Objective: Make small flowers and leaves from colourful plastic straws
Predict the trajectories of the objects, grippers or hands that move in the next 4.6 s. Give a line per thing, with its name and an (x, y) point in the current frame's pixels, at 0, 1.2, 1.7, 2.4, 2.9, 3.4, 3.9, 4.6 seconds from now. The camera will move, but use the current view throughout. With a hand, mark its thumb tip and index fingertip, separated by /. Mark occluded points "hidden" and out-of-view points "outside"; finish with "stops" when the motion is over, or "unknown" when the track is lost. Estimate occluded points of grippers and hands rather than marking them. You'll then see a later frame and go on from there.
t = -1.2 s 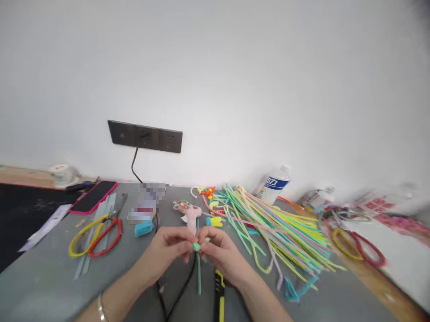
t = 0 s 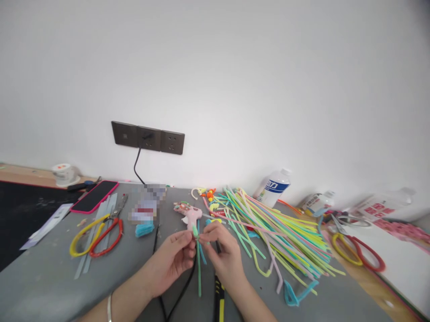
small folded green leaf: (196, 232) (194, 243) (196, 245) (197, 241) (198, 250) (198, 242) (194, 238) (197, 246)
left hand: (194, 235)/(193, 241) (201, 254)/(194, 263) (205, 250)/(201, 250) (195, 241)/(199, 246) (202, 252)/(196, 261) (200, 237)/(201, 250) (195, 232)/(195, 240) (200, 246)/(194, 255)
right hand: (202, 238)/(201, 245) (194, 244)/(190, 249) (199, 239)/(197, 243) (201, 239)/(198, 240) (202, 248)/(202, 251) (203, 237)/(202, 241) (198, 240)/(198, 244) (202, 240)/(200, 246)

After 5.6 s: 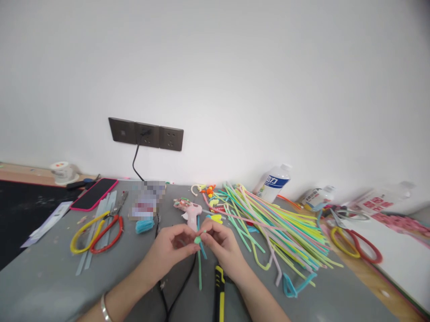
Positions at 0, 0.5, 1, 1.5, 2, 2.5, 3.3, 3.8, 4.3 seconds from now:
small folded green leaf: (198, 240) (197, 239) (203, 256) (202, 251) (203, 262) (203, 277) (198, 239) (196, 239) (183, 218)
left hand: (202, 246)/(199, 243) (195, 240)/(198, 241) (199, 255)/(206, 257) (198, 250)/(202, 253) (200, 259)/(203, 259) (204, 273)/(201, 271) (199, 244)/(199, 241) (196, 240)/(195, 244) (179, 221)/(182, 227)
right hand: (202, 233)/(198, 239) (201, 235)/(199, 238) (204, 252)/(204, 249) (206, 245)/(205, 247) (202, 263)/(202, 247) (204, 283)/(197, 264) (200, 235)/(199, 238) (197, 238)/(199, 239) (203, 225)/(200, 230)

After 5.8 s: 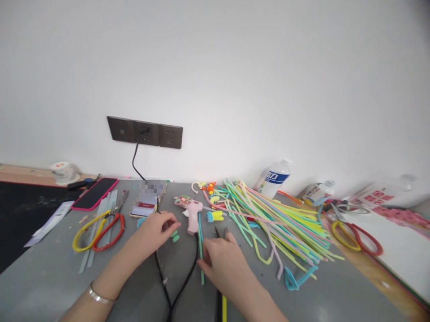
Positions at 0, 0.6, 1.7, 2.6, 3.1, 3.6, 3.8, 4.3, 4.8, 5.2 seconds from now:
light green straw piece: (201, 254) (203, 256) (212, 224) (209, 225) (206, 225) (208, 231) stops
left hand: (179, 224)/(177, 229) (177, 222)/(178, 228) (193, 238)/(192, 230) (195, 234)/(193, 238) (198, 242)/(196, 247) (199, 254)/(197, 254) (199, 259)/(197, 258) (200, 255)/(193, 252) (200, 252)/(196, 252) (201, 259)/(195, 259)
right hand: (203, 260)/(205, 260) (207, 260)/(206, 261) (198, 226)/(204, 228) (199, 233)/(200, 231) (198, 239)/(199, 235) (199, 246)/(200, 244) (199, 247)/(200, 245) (201, 244)/(201, 244) (198, 249)/(200, 247) (198, 252)/(200, 251)

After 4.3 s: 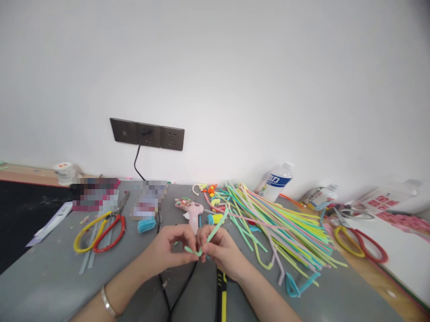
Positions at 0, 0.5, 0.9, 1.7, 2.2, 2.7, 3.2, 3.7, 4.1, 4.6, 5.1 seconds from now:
light green straw piece: (210, 237) (209, 237) (208, 240) (211, 230) (212, 231) (212, 229) (209, 225) (214, 228) (216, 231) (215, 232) (216, 234)
left hand: (200, 258)/(194, 255) (201, 255)/(196, 255) (202, 262)/(196, 262) (201, 242)/(193, 250) (200, 246)/(192, 254) (201, 247)/(194, 254) (200, 236)/(195, 249) (198, 241)/(195, 242) (195, 237)/(198, 233) (192, 239)/(199, 238) (196, 235)/(198, 229)
right hand: (201, 248)/(201, 248) (198, 253)/(200, 251) (198, 256)/(200, 254) (201, 237)/(202, 241) (201, 238)/(202, 242) (200, 239)/(201, 242) (198, 236)/(199, 232) (199, 233)/(201, 235) (198, 233)/(201, 235) (198, 234)/(200, 240) (205, 229)/(206, 231)

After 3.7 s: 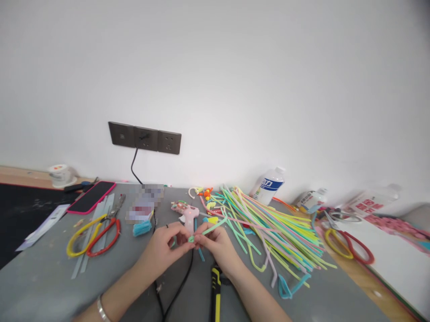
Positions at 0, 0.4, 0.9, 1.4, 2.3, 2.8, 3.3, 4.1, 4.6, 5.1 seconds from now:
light green straw piece: (208, 231) (210, 233) (210, 235) (210, 237) (207, 234) (207, 234) (198, 254) (206, 233) (205, 234) (198, 233)
left hand: (193, 243)/(190, 245) (190, 240)/(193, 236) (187, 241)/(194, 241) (191, 237)/(193, 232) (192, 231)/(191, 241) (198, 242)/(194, 253) (195, 289)/(191, 292) (198, 242)/(192, 253) (195, 241)/(186, 252) (195, 247)/(186, 258)
right hand: (194, 235)/(196, 238) (193, 236)/(195, 238) (193, 237)/(195, 242) (200, 231)/(200, 234) (196, 235)/(197, 234) (197, 240)/(197, 244) (190, 275)/(188, 269) (196, 241)/(195, 241) (196, 239)/(197, 241) (192, 242)/(197, 245)

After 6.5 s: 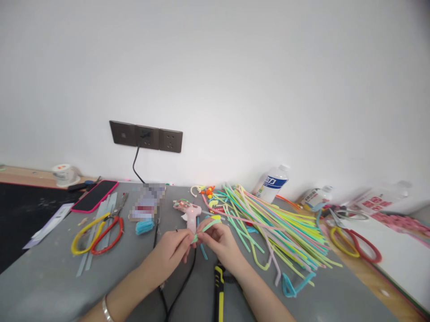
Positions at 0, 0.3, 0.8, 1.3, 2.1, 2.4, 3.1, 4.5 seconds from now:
light green straw piece: (204, 229) (205, 232) (204, 230) (206, 229) (199, 238) (196, 236) (205, 242) (184, 250)
left hand: (192, 234)/(193, 253) (195, 231)/(191, 252) (200, 243)/(196, 238) (196, 241)/(195, 238) (195, 249)/(191, 252) (198, 250)/(189, 255) (196, 235)/(195, 240) (204, 243)/(194, 254)
right hand: (198, 233)/(199, 235) (197, 235)/(198, 235) (198, 232)/(199, 235) (198, 232)/(199, 236) (191, 245)/(192, 246) (191, 242)/(191, 244) (198, 237)/(196, 241) (188, 254)/(182, 246)

